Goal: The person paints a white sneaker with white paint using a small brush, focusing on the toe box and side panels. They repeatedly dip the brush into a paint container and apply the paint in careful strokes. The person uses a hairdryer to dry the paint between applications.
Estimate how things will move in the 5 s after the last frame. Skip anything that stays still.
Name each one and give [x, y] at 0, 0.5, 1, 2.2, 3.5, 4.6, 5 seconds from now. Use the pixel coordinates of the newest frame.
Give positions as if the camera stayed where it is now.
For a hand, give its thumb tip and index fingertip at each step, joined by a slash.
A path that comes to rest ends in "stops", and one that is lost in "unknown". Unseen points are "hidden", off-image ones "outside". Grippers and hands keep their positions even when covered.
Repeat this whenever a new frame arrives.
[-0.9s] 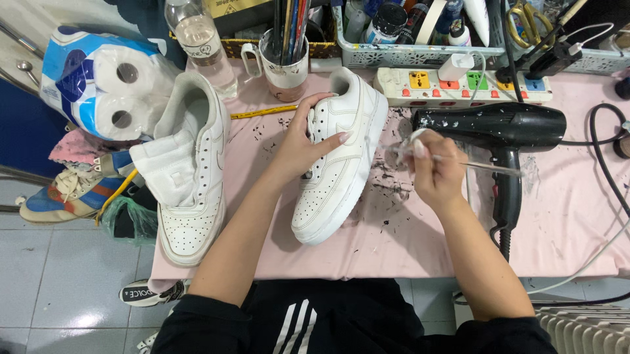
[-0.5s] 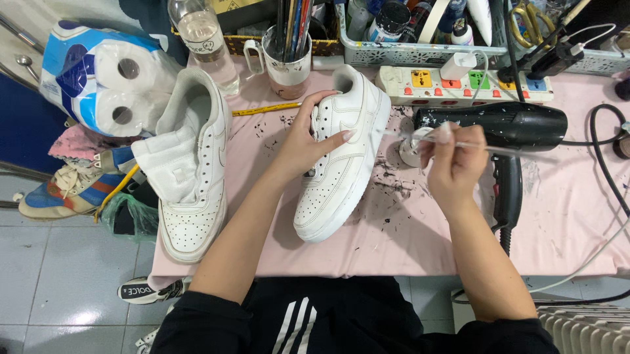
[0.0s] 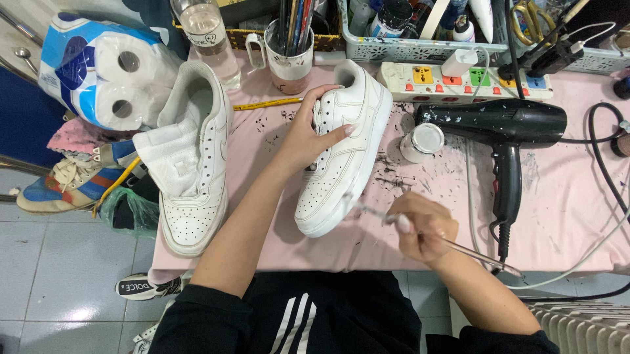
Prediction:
thin paintbrush: [433, 236] [425, 232] [370, 272] [476, 130] [450, 104] [461, 111] [470, 108]
right hand: [402, 214]/[410, 223] [401, 204]/[411, 214] [342, 250]/[353, 260] [456, 114]/[457, 120] [427, 93]/[431, 105] [439, 93]/[440, 103] [463, 95]/[464, 103]

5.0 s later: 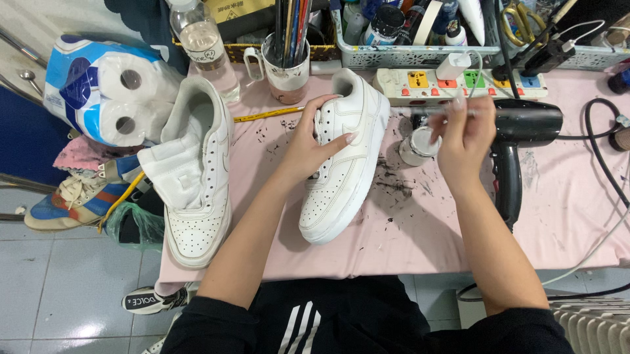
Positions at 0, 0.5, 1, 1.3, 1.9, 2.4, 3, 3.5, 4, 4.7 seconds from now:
thin paintbrush: [465, 112] [460, 113] [461, 124] [505, 125] [567, 132] [577, 135] [408, 175] [412, 185] stops
black hair dryer: [505, 122] [505, 122] [505, 122] [505, 122] [505, 122] [505, 122] [505, 122] [502, 123] [522, 70] [512, 80]
left hand: [351, 139]/[338, 99] [352, 140]/[338, 100] [350, 141]/[336, 98] [349, 139]/[337, 98] [331, 130]/[328, 104] [340, 130]/[336, 104] [332, 122]/[327, 96] stops
right hand: [458, 99]/[458, 107] [437, 103]/[438, 116] [435, 113]/[434, 123] [467, 117]/[466, 129] [565, 121]/[555, 127] [556, 118]/[549, 125] [408, 173]/[392, 158] [489, 169]/[502, 169] [512, 140]/[541, 114] [509, 150]/[535, 113]

